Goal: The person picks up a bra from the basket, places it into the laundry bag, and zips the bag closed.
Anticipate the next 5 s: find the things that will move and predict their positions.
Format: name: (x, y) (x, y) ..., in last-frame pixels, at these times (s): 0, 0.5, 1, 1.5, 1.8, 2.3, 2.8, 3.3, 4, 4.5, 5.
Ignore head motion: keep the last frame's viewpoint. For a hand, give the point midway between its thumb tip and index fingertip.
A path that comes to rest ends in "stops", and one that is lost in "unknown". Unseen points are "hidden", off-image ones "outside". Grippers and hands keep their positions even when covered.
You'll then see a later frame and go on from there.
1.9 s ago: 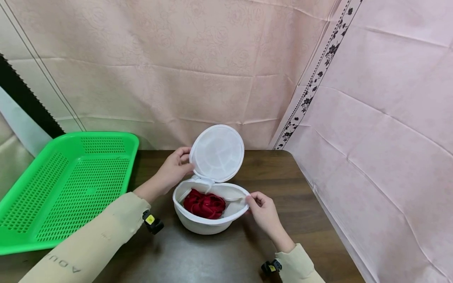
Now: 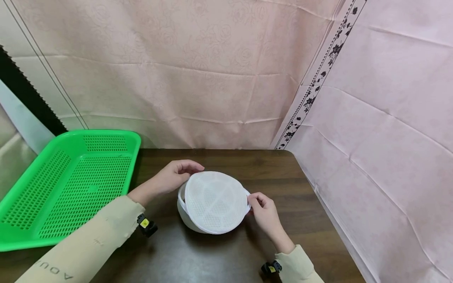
white round mesh laundry bag: (213, 204) (212, 206) (211, 209) (209, 210) (209, 209) (211, 211) (208, 215) (206, 217) (207, 216) (206, 214) (210, 216)
left hand: (196, 172) (204, 172) (213, 181) (213, 187) (213, 190) (213, 191) (210, 189) (208, 192) (210, 192) (208, 190) (215, 191)
right hand: (246, 199) (241, 199) (239, 201) (239, 200) (236, 195) (222, 186) (218, 188) (218, 191) (221, 191) (222, 190) (222, 187)

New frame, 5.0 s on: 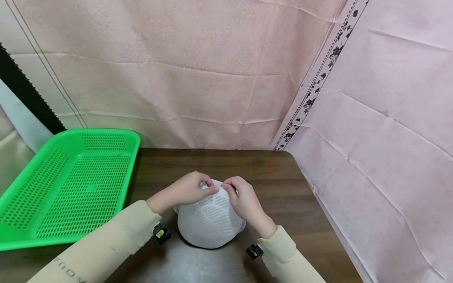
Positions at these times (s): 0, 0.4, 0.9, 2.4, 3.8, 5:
left hand: (215, 191) (215, 188) (215, 186) (214, 189) (202, 180) (219, 187)

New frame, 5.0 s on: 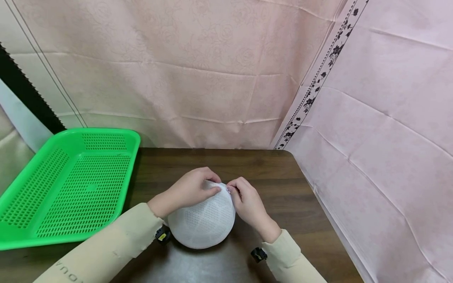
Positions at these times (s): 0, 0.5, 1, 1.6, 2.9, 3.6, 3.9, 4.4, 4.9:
left hand: (219, 187) (218, 189) (217, 189) (216, 187) (210, 175) (213, 176) (218, 179) (218, 184) (217, 185)

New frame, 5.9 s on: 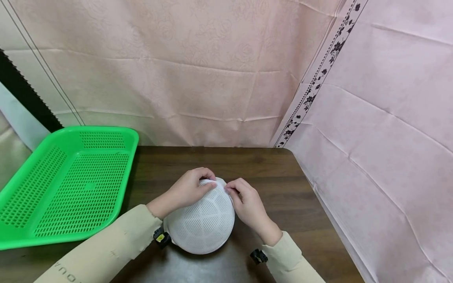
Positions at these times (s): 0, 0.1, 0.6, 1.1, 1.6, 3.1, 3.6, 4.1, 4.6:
white round mesh laundry bag: (200, 219) (200, 218) (199, 217) (199, 216) (197, 215) (194, 210) (194, 205) stops
left hand: (214, 184) (214, 184) (212, 183) (211, 181) (208, 180) (199, 174) (192, 172) (192, 171) (205, 171)

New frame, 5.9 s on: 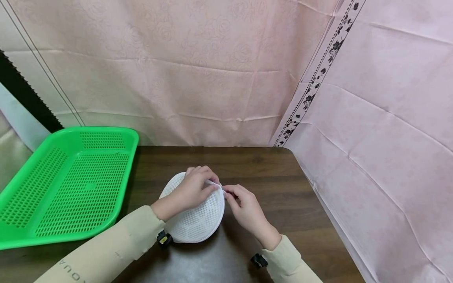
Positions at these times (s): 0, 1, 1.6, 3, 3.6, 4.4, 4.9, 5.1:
left hand: (216, 186) (213, 183) (212, 183) (206, 176) (204, 175) (199, 172) (200, 172) (207, 174)

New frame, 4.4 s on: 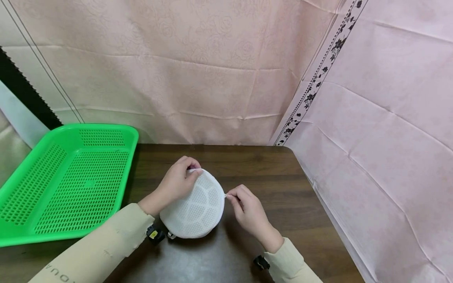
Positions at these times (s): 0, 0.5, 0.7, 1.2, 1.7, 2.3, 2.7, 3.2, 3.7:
left hand: (199, 171) (200, 171) (208, 173) (220, 191) (220, 195) (218, 194) (216, 192) (213, 187) (211, 185)

